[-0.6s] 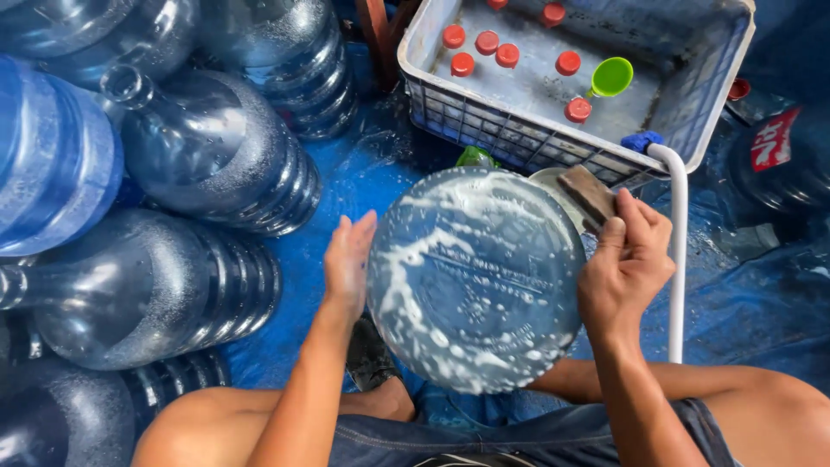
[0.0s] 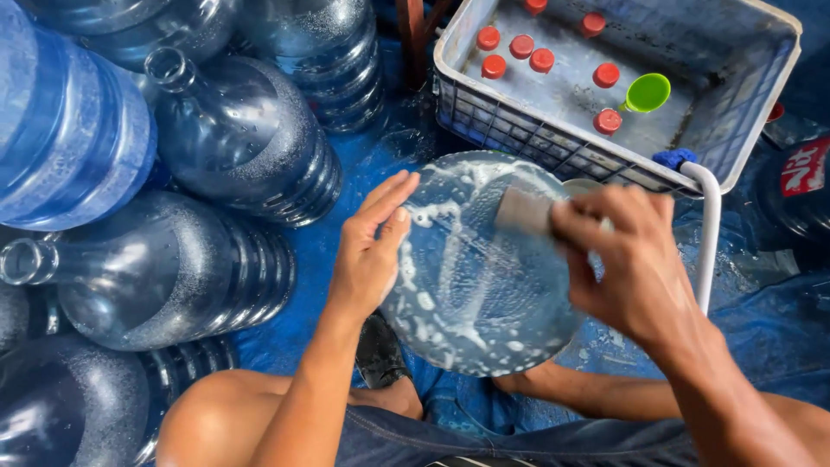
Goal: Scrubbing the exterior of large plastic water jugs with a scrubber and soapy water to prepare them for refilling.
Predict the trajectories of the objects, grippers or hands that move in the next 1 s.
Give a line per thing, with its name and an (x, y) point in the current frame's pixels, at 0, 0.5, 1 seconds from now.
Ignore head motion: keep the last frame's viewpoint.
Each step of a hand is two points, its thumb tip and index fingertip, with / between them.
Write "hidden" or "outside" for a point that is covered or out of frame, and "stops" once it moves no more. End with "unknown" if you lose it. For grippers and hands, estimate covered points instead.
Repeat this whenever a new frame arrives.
brown scrubber: (534, 214) (517, 173) (472, 207)
left hand: (409, 217)/(417, 182) (417, 210)/(427, 176) (422, 209)/(436, 176)
right hand: (563, 267)/(529, 228) (549, 220)/(520, 190) (533, 237)/(499, 206)

